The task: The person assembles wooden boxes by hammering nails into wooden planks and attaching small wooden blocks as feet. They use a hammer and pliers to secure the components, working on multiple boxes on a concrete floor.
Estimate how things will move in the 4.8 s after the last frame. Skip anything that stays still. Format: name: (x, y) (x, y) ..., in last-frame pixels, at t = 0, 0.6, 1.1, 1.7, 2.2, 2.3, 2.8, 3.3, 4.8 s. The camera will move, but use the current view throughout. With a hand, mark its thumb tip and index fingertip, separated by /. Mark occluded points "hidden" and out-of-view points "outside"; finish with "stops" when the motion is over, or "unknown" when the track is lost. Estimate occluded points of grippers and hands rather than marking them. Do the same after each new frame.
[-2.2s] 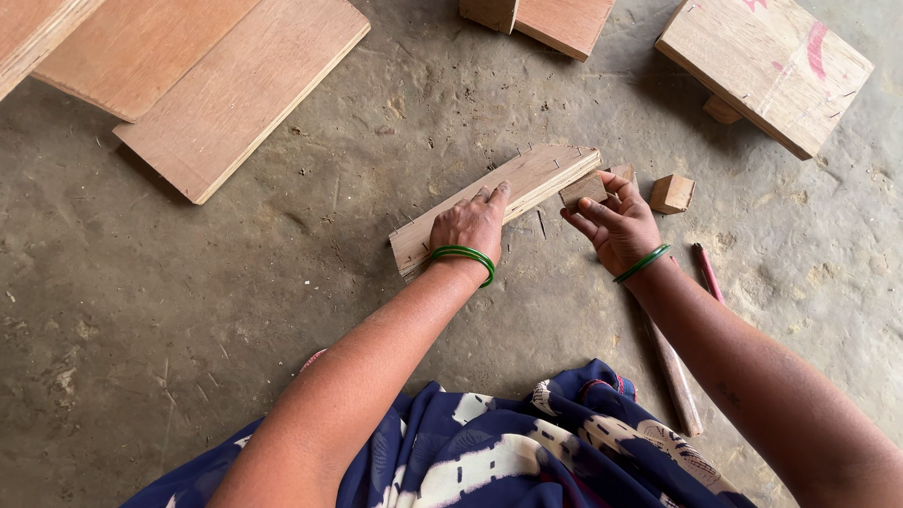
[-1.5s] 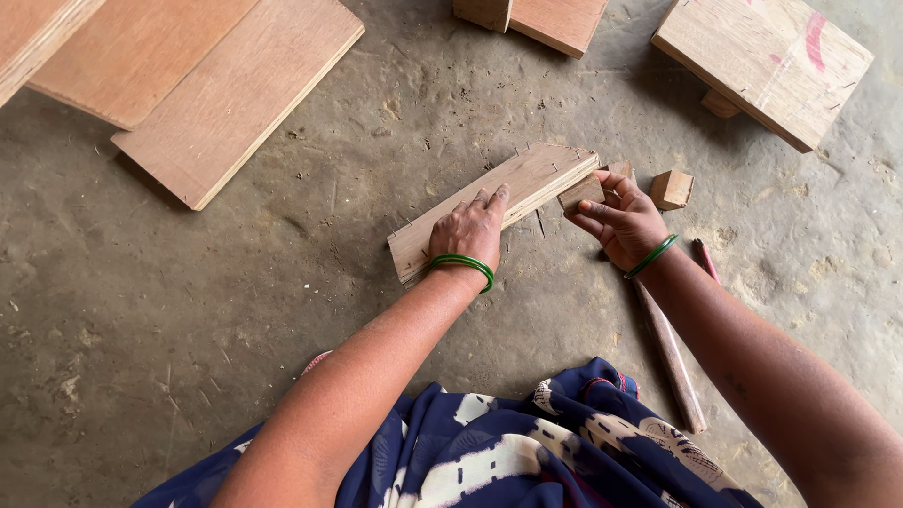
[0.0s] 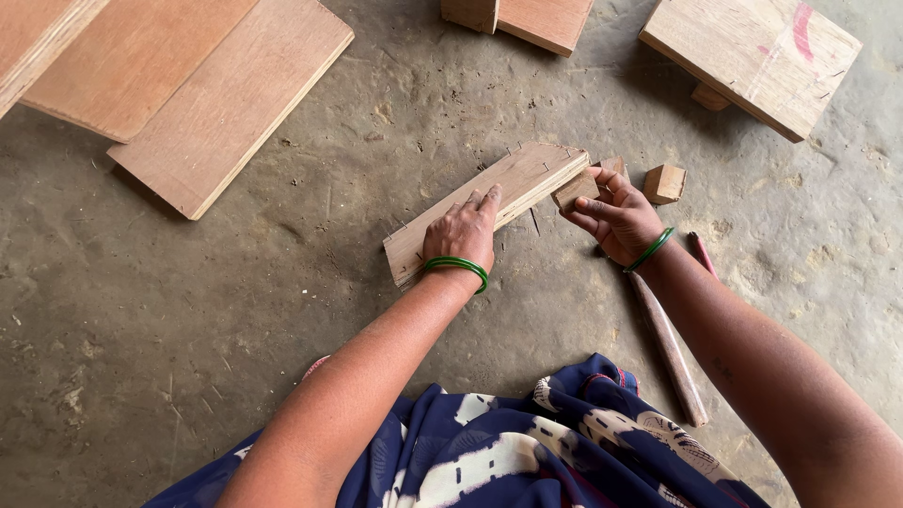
small wooden block: (574, 192) (573, 194) (572, 195) (571, 196) (570, 196) (570, 196) (571, 197) (571, 197) (568, 209)
left hand: (476, 223)/(491, 183) (476, 223)/(490, 184) (477, 224)/(490, 185) (477, 224)/(490, 185) (477, 226)/(489, 186) (477, 225)/(490, 186) (476, 226)/(489, 187) (476, 228)/(490, 187) (472, 243)/(489, 196)
right hand: (581, 201)/(582, 173) (582, 201)/(582, 174) (580, 202)/(580, 176) (580, 203)/(581, 176) (579, 203)/(579, 175) (580, 203)/(578, 176) (580, 205)/(578, 178) (578, 205)/(579, 178) (546, 227)/(571, 186)

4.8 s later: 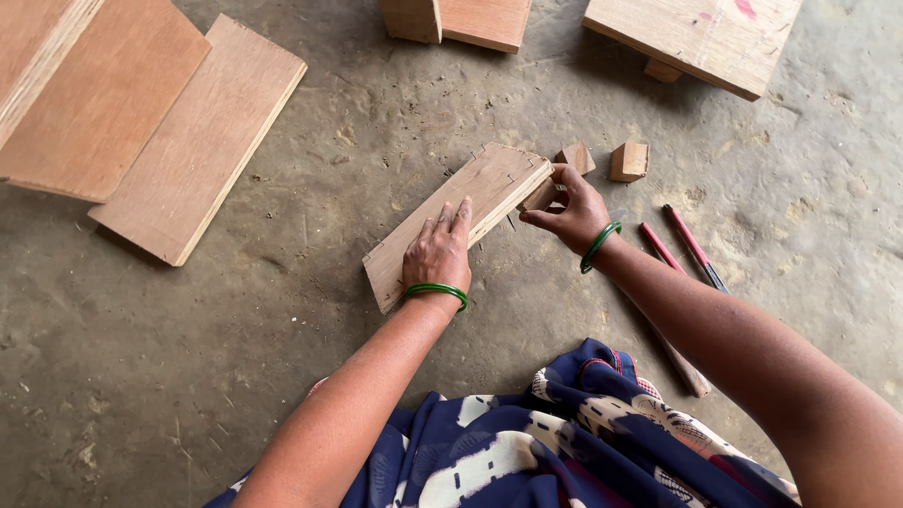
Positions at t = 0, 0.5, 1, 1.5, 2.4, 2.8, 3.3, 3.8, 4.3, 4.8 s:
plywood board with nails: (457, 223) (455, 238) (455, 247) (450, 246) (442, 223) (425, 204) (419, 208) stops
small wooden block: (540, 196) (541, 224) hidden hidden hidden hidden hidden hidden hidden hidden
left hand: (453, 243)/(462, 196) (457, 265)/(470, 214) (461, 274)/(476, 230) (463, 279)/(477, 235) (454, 257)/(475, 217) (436, 240)/(456, 194) (431, 252)/(453, 198) (428, 251)/(451, 198) stops
right hand: (521, 217)/(541, 173) (516, 237)/(539, 190) (518, 254)/(535, 212) (516, 256)/(536, 215) (506, 246)/(527, 206) (494, 215)/(510, 176) (493, 214)/(504, 174) stops

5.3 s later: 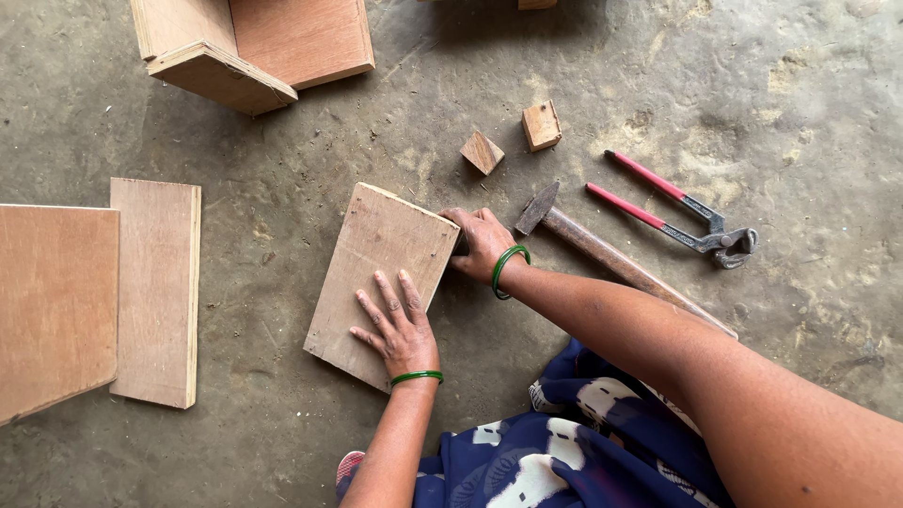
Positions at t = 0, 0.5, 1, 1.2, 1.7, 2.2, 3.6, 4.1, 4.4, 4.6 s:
hammer with wooden handle: (617, 262) (617, 262) (617, 262) (635, 264) (589, 279) (568, 287) (579, 280) (569, 286) stops
left hand: (411, 314)/(400, 274) (413, 312)/(403, 270) (417, 310)/(405, 265) (421, 311)/(408, 266) (426, 313)/(415, 267) (430, 318)/(415, 267) (431, 327)/(419, 267) (425, 330)/(419, 268) stops
right hand: (452, 262)/(441, 216) (481, 242)/(452, 212) (563, 223)/(568, 202) (611, 272)/(623, 228) (561, 275)/(550, 252) (527, 277)/(543, 276) (544, 278)/(549, 236) (538, 285)/(521, 237) (539, 288)/(519, 238) (534, 288)/(513, 240)

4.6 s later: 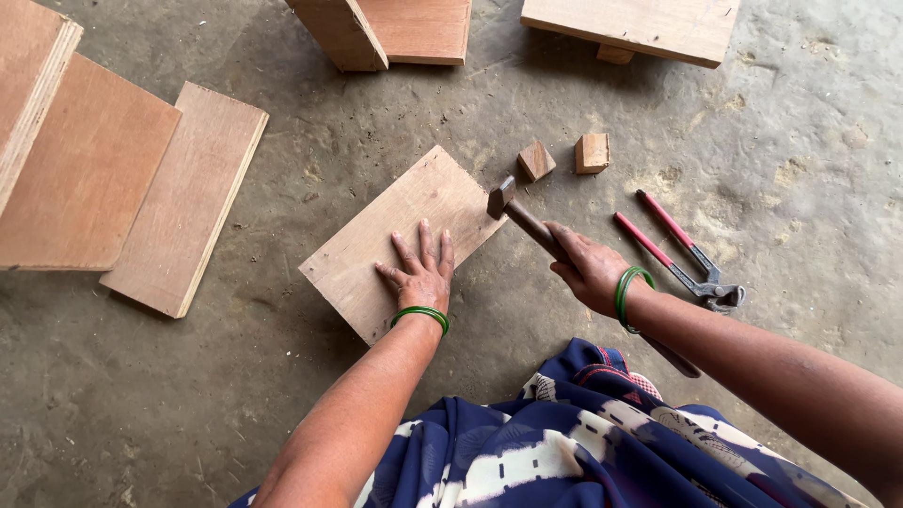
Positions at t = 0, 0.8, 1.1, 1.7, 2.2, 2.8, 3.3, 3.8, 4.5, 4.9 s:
hammer with wooden handle: (584, 274) (583, 274) (589, 275) (587, 242) (591, 263) (587, 269) (573, 262) (583, 255) (576, 250) (573, 249)
right hand: (553, 268)/(546, 222) (554, 268)/(553, 234) (555, 265)/(558, 231) (564, 244)/(572, 207) (557, 264)/(561, 233) (553, 264)/(561, 243) (543, 264)/(546, 239) (550, 256)/(555, 228) (542, 251)/(550, 227) (539, 251)/(550, 230)

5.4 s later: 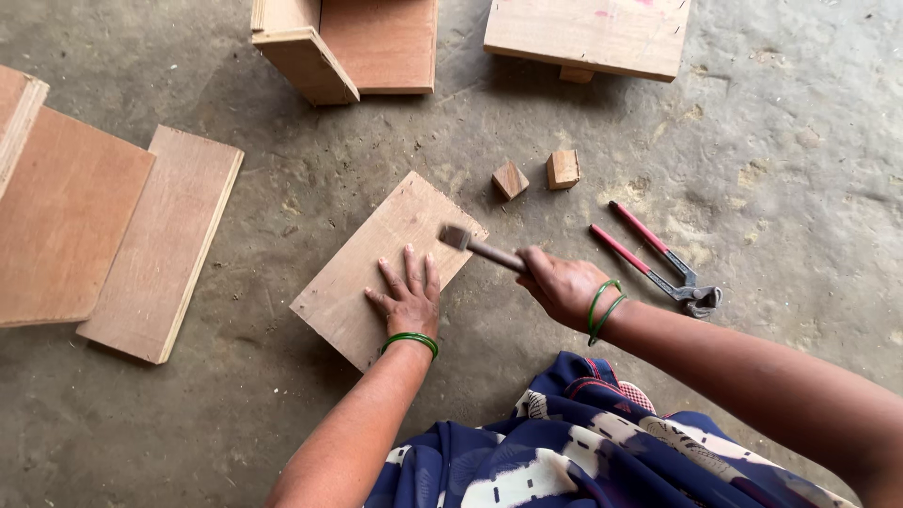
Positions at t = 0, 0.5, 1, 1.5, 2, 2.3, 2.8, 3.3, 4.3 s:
hammer with wooden handle: (553, 278) (563, 277) (560, 260) (583, 262) (573, 270) (562, 280) (566, 281) (565, 272) (576, 289)
right hand: (519, 283)/(523, 262) (526, 274)/(541, 260) (528, 262)/(543, 248) (542, 261)/(556, 244) (535, 268)/(551, 256) (523, 279)/(535, 267) (528, 281)/(542, 266) (528, 272)/(539, 252) (536, 289)/(548, 273)

